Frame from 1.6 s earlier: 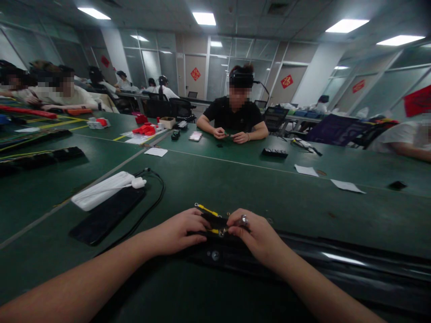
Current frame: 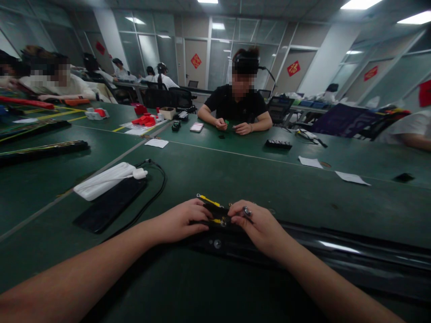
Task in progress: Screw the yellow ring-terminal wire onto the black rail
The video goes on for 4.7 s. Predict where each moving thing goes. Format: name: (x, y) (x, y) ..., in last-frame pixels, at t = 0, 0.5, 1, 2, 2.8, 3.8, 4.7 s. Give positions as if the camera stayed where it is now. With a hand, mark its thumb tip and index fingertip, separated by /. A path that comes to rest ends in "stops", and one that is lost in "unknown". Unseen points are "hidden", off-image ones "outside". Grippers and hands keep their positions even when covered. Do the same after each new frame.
small silver screwdriver: (246, 212) (246, 209) (247, 215) (246, 209) (253, 202) (245, 215) (247, 205)
right hand: (235, 216)/(231, 219) (236, 214)/(233, 218) (236, 216)/(230, 221) (237, 212)/(231, 217) (244, 205)/(240, 212) (235, 217)/(229, 222) (240, 207)/(237, 214)

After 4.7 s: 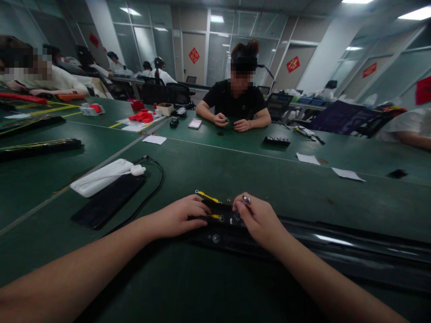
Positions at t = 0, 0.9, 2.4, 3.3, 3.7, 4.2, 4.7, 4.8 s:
small silver screwdriver: (245, 201) (247, 206) (244, 209) (244, 208) (244, 208) (245, 209) (242, 210) (242, 210)
right hand: (238, 203)/(235, 210) (236, 210)/(230, 215) (235, 212)/(227, 217) stops

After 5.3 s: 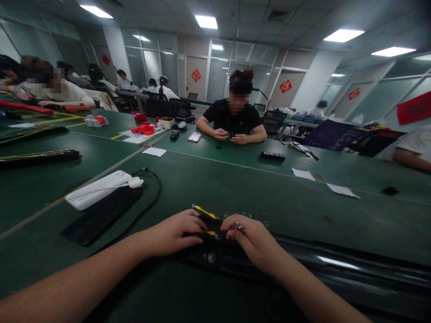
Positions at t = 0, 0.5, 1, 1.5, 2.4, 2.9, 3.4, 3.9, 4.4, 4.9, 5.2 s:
small silver screwdriver: (238, 225) (239, 225) (238, 224) (243, 222) (240, 221) (246, 221) (243, 227) (242, 226) (240, 228) (240, 226) (244, 221)

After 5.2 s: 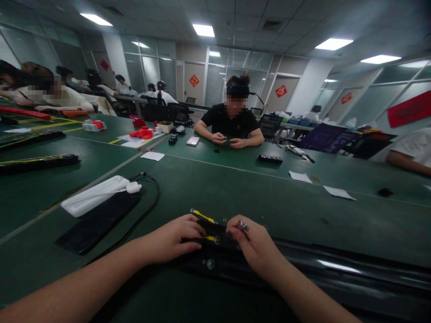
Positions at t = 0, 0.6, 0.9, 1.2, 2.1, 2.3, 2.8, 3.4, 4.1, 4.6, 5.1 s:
right hand: (233, 227)/(230, 235) (236, 223)/(235, 235) (236, 224)/(235, 236) (239, 225)/(239, 236) (234, 228)/(232, 236) stops

